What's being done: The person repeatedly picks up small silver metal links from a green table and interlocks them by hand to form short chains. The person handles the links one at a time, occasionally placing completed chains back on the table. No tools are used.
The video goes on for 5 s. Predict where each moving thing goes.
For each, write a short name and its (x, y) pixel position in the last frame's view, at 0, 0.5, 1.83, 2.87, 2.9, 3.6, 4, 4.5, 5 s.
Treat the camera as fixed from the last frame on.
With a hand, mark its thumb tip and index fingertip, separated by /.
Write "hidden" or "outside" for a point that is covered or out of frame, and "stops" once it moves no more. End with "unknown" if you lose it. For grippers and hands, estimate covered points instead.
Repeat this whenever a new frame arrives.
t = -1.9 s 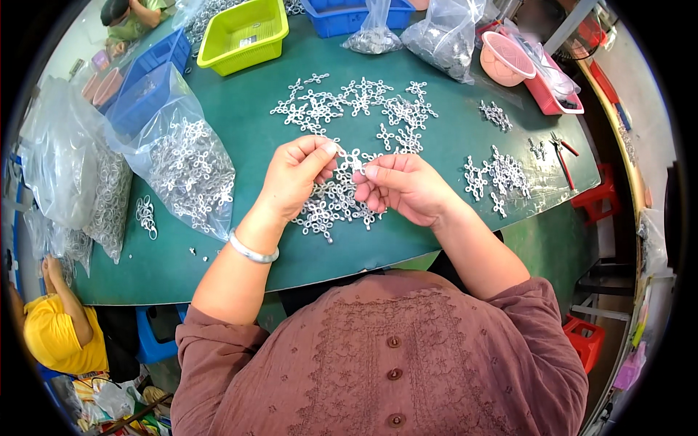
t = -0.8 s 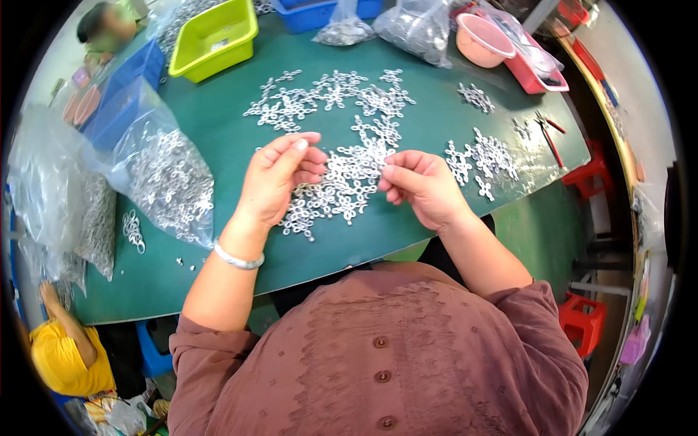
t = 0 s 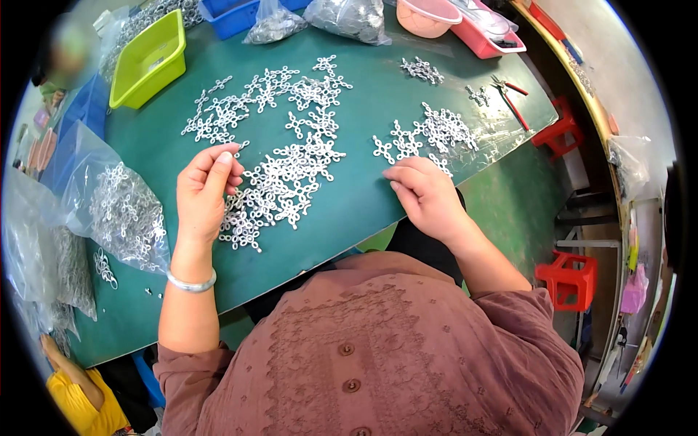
bunch of silver cross-shaped links: hidden hidden (276, 170) (250, 201) (251, 201) (238, 196) (235, 198) hidden hidden
silver cross-shaped link: hidden hidden hidden (298, 124) (298, 124) (298, 122) (274, 130) (258, 165) (262, 172)
left hand: (227, 156)/(238, 149) (241, 161)/(249, 154) (253, 167)/(269, 155) (255, 170)/(263, 158) (255, 170)/(264, 158) (245, 162)/(258, 160) (240, 157)/(251, 153) (238, 156)/(243, 162) (244, 158)/(255, 157)
right hand: (399, 182)/(395, 172) (351, 153)/(350, 148) (300, 184)/(301, 176) (321, 138)/(315, 133) (320, 138)/(314, 133) (312, 116)/(302, 114) (290, 128)/(293, 127) (282, 155)/(278, 167) (281, 176)/(280, 176)

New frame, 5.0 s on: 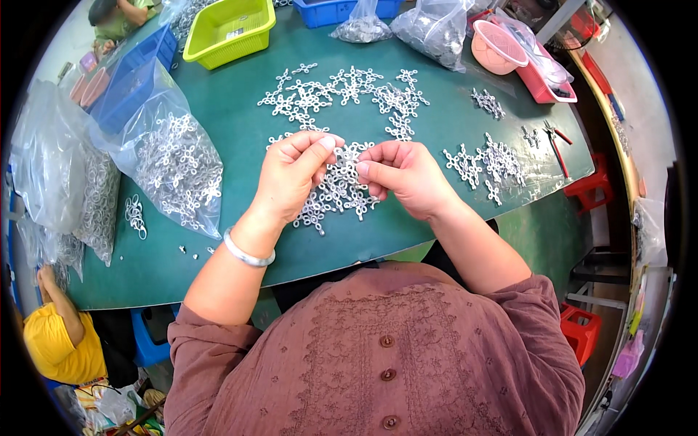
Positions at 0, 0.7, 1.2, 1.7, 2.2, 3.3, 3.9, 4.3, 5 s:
bunch of silver cross-shaped links: hidden (303, 169) (302, 169) (297, 166) (305, 179) (316, 182) (318, 179) (319, 174) (317, 171)
silver cross-shaped link: (347, 158) (400, 150) (477, 146) hidden hidden hidden hidden hidden hidden
silver cross-shaped link: hidden hidden hidden (399, 132) (397, 129) (352, 157) (347, 156) (340, 155) hidden
left hand: (330, 141)/(340, 143) (314, 133)/(329, 144) (310, 134)/(325, 143) (308, 137)/(321, 133) (319, 140)/(330, 138) (331, 144)/(346, 141) (328, 142)/(343, 144) (324, 140)/(339, 142) (319, 138)/(334, 137)
right hand: (361, 167)/(358, 167) (413, 151)/(407, 154) (489, 150)/(486, 153) (455, 149)/(452, 145) (410, 143)/(414, 141) (371, 173)/(378, 168) (416, 140)/(420, 134) (411, 138)/(416, 133) (400, 134)/(403, 133)

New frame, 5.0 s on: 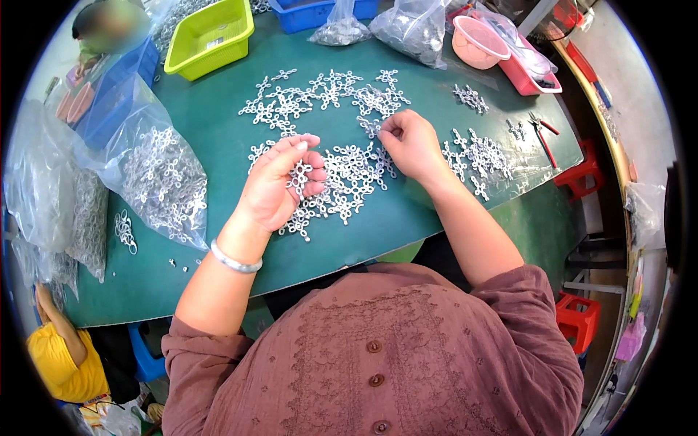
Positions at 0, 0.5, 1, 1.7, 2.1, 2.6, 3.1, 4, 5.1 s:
silver cross-shaped link: (371, 126) (332, 164) (335, 163) (324, 166) (308, 162) hidden hidden hidden hidden
silver cross-shaped link: hidden (371, 132) (371, 132) (371, 132) (371, 132) (371, 134) (333, 163) (332, 165) (423, 185)
left hand: (300, 144)/(314, 142) (312, 147)/(321, 151) (312, 148)/(324, 145) (305, 143)/(320, 143) (297, 141)/(311, 147) (302, 145)/(314, 149) (316, 150)/(320, 155) (311, 148)/(325, 142) (293, 143)/(310, 145)
right hand: (382, 135)/(385, 134) (349, 174)/(346, 175) (348, 174)/(345, 168) (341, 180)/(339, 181) (366, 160)/(367, 161) (386, 137)/(388, 135) (354, 167)/(359, 163) (348, 175)/(353, 170) (437, 214)/(446, 209)

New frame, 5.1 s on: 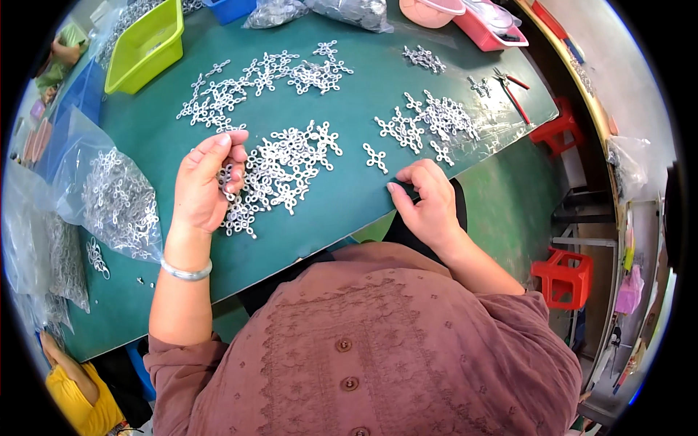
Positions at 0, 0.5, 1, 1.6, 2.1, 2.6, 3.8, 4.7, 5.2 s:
bunch of silver cross-shaped links: (226, 178) (219, 176) (223, 177) (251, 192) (239, 180) (249, 194) (248, 190) (244, 180) (256, 197)
silver cross-shaped link: (376, 158) (361, 175) (358, 178) (276, 170) hidden hidden hidden hidden hidden
silver cross-shaped link: hidden hidden hidden hidden (327, 140) (320, 145) (269, 167) hidden hidden
silver cross-shaped link: hidden hidden hidden hidden hidden hidden hidden (326, 136) (297, 156)
left hand: (224, 139)/(243, 137) (218, 137)/(236, 134) (222, 140)/(242, 136) (257, 153)/(272, 155) (236, 149)/(253, 133) (259, 155)/(271, 148) (247, 145)/(261, 142) (236, 141)/(250, 144) (265, 154)/(276, 153)
right hand: (396, 188)/(405, 181) (379, 195)/(386, 193) (377, 191)/(382, 188) (296, 187)/(302, 185) (341, 136)/(340, 128) (331, 141)/(330, 141) (287, 178)/(290, 183) (344, 132)/(340, 126) (316, 156)/(321, 154)

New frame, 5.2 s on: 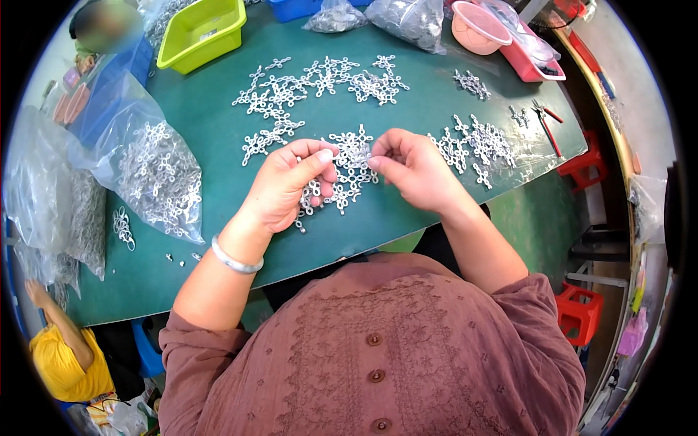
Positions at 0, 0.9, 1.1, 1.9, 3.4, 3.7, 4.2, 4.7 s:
bunch of silver cross-shaped links: (311, 192) (307, 189) (307, 189) (308, 186) (296, 175) (295, 164) (301, 181) (300, 186)
silver cross-shaped link: (354, 159) (338, 171) (338, 169) (336, 164) (312, 149) hidden hidden hidden
silver cross-shaped link: hidden hidden hidden hidden (361, 138) (361, 138) (372, 138) (341, 148)
left hand: (326, 153)/(335, 153) (323, 150)/(330, 154) (323, 148)/(334, 151) (316, 144)/(334, 146) (298, 130)/(316, 132) (288, 128)/(304, 135) (310, 140)/(318, 132) (317, 144)/(321, 150)
right hand: (372, 163)/(376, 161) (355, 178)/(350, 190) (354, 179)/(351, 188) (347, 180)/(345, 185) (355, 170)/(351, 168) (389, 131)/(379, 123) (393, 131)/(389, 127) (366, 151)/(366, 147)

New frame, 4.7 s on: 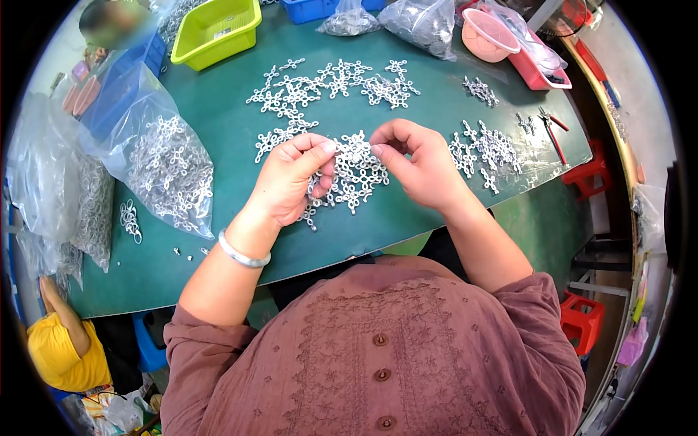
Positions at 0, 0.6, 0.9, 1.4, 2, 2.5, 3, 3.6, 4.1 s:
bunch of silver cross-shaped links: (313, 184) (315, 183) (315, 181) (306, 167) (315, 189) (315, 183) (316, 180) (317, 178) (309, 175)
silver cross-shaped link: (354, 148) (354, 150) (355, 149) (320, 144) hidden hidden hidden hidden hidden
silver cross-shaped link: hidden hidden hidden hidden (371, 166) (344, 165) (347, 163) (347, 158) (330, 154)
left hand: (330, 144)/(334, 150) (329, 145)/(340, 139) (327, 144)/(342, 138) (301, 125)/(314, 138) (337, 148)/(339, 149) (333, 145)/(336, 148) (332, 144)/(337, 146) (330, 145)/(342, 139) (315, 138)/(326, 137)
right hand: (378, 153)/(378, 148) (377, 157)/(375, 129) (376, 154)/(377, 125) (388, 148)/(382, 139) (386, 169)/(386, 166) (358, 173)/(348, 183) (365, 173)/(350, 185) (362, 171)/(359, 175) (368, 178)/(359, 175)

